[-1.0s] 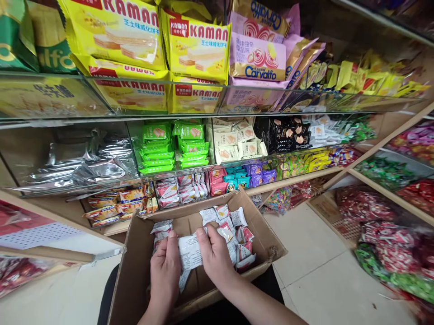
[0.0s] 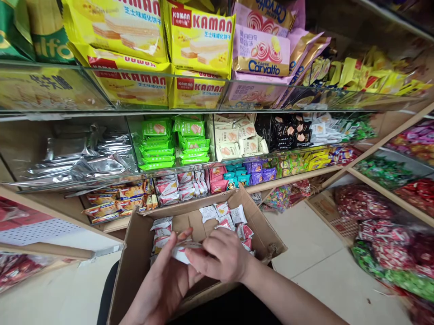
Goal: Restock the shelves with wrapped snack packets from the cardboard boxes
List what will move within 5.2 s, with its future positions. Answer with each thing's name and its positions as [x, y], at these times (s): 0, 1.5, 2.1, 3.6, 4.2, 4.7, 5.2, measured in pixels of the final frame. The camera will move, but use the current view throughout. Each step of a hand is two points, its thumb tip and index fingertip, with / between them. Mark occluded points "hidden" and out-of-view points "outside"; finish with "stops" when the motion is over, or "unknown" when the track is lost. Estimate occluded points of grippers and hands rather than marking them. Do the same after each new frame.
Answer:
white and pink snack packet: [184, 252] [192, 240] [194, 197] hidden hidden hidden hidden
white and pink snack packet: hidden hidden [223, 234] [223, 234] [223, 234] [220, 234] [204, 232]
left hand: [182, 237]/[191, 227] [183, 241]/[183, 236] [169, 261]/[168, 255] [175, 268]/[179, 267] [175, 267]/[177, 267] [178, 269]/[180, 271] [184, 255]/[179, 237]
right hand: [194, 268]/[185, 257] [197, 236]/[200, 233] [197, 200]/[193, 195] unknown

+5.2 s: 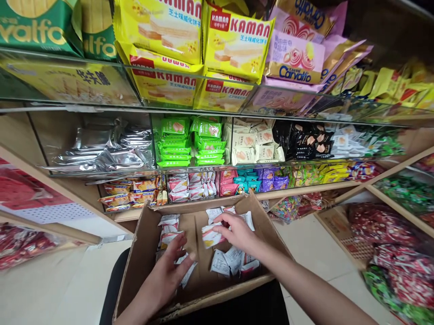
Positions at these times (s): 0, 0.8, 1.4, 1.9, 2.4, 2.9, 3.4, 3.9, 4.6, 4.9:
white and pink snack packet: [212, 235] [197, 259] [200, 254] [201, 257] [207, 252] [206, 248] [205, 264] [197, 240] hidden hidden
left hand: [192, 255]/[187, 235] [192, 241]/[189, 251] [192, 238]/[193, 257] [194, 240]/[193, 256] [199, 249]/[196, 248] [191, 241]/[189, 245] [210, 254]/[207, 262] [190, 235]/[195, 243] [158, 261]/[158, 254] [159, 261]/[160, 257]
right hand: [215, 229]/[212, 226] [210, 235]/[207, 244] [213, 236]/[207, 241] [214, 232]/[209, 241] [224, 229]/[219, 236] [227, 226]/[220, 234] [219, 224]/[214, 234] [199, 253]/[199, 250] [199, 180]/[195, 179] [198, 179]/[198, 179]

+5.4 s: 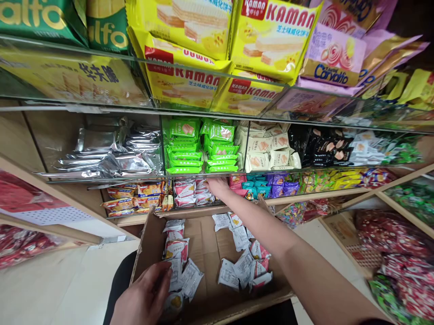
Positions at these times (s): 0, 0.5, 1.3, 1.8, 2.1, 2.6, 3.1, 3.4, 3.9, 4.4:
white and pink snack packet: [229, 274] [232, 282] [231, 276] [217, 285] [223, 286] [228, 289] [226, 300] [231, 282] [226, 218] [207, 187]
left hand: [169, 275]/[170, 270] [175, 275]/[175, 271] [221, 261]/[212, 248] [201, 250]/[197, 258] [193, 241]/[199, 249] [197, 242]/[199, 253] [212, 257]/[215, 250] [215, 262]/[198, 228] [200, 261]/[188, 239] [196, 275]/[196, 269]
right hand: [205, 182]/[206, 179] [229, 290]/[228, 270] [231, 244]/[229, 248] [221, 253]/[220, 264] [228, 244]/[229, 260] [231, 249]/[226, 255] [223, 306]/[224, 302] [235, 286]/[235, 261] [224, 217]/[225, 210] [207, 187]/[210, 180]

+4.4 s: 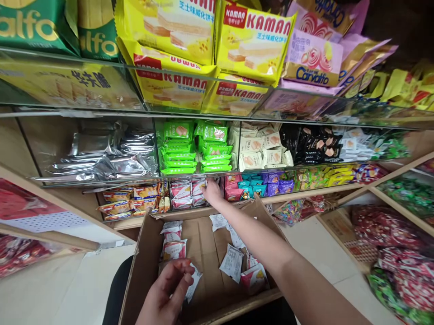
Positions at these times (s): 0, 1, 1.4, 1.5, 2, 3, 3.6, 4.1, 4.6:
white and pink snack packet: [232, 262] [232, 262] [231, 271] [219, 261] [208, 259] [212, 276] [203, 264] [206, 187] hidden
left hand: [192, 274]/[192, 269] [203, 278]/[203, 279] [205, 287]/[204, 276] [204, 276]/[200, 257] [197, 250]/[199, 254] [209, 268]/[194, 241] [206, 264]/[191, 234] [191, 273]/[185, 258] [196, 273]/[196, 267]
right hand: [203, 188]/[206, 181] [205, 220]/[207, 219] [226, 271]/[229, 262] [216, 264]/[218, 255] [226, 233]/[223, 248] [227, 317]/[221, 283] [213, 265]/[217, 254] [208, 190]/[206, 183] unknown

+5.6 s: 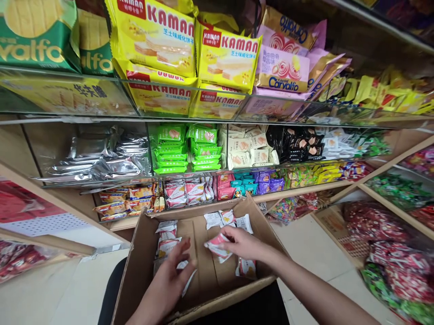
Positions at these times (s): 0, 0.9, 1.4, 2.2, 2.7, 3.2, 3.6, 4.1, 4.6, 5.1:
white and pink snack packet: [219, 246] [202, 261] [194, 192] stops
white and pink snack packet: [246, 268] [246, 268] [246, 268] [246, 268] [246, 268] [245, 265] [215, 256] [205, 257] [211, 282] [192, 246]
left hand: [197, 259]/[194, 242] [194, 248]/[194, 247] [180, 254]/[178, 261] [188, 260]/[187, 265] [189, 263]/[190, 266] [195, 265]/[196, 268] [202, 254]/[198, 238] [193, 241]/[193, 254] [198, 255]/[198, 249] [190, 241]/[187, 235]
right hand: [222, 249]/[219, 245] [201, 261]/[205, 255] [197, 196]/[195, 193] [195, 200]/[196, 197] [197, 197]/[197, 197] [248, 265]/[238, 257] [225, 255]/[221, 245] [220, 231]/[212, 238] [219, 239]/[224, 254] [202, 252]/[207, 246]

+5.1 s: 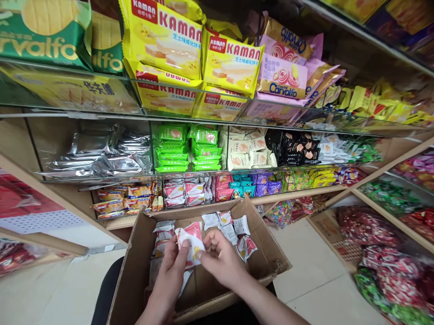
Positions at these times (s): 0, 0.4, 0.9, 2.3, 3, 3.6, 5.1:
white and pink snack packet: [191, 244] [210, 189] [209, 191] hidden hidden hidden hidden
white and pink snack packet: [229, 234] [229, 234] [229, 234] [209, 258] [201, 257] [202, 264] [208, 192]
left hand: [190, 239]/[186, 233] [191, 261]/[190, 251] [195, 266]/[197, 263] [207, 250]/[207, 237] [189, 243]/[187, 263] [187, 251]/[185, 268] [178, 270]/[181, 265]
right hand: [201, 251]/[206, 244] [213, 192]/[215, 189] [213, 194]/[212, 194] [215, 257]/[209, 243] [219, 238]/[214, 247] [220, 243]/[219, 254] [206, 198]/[209, 193]

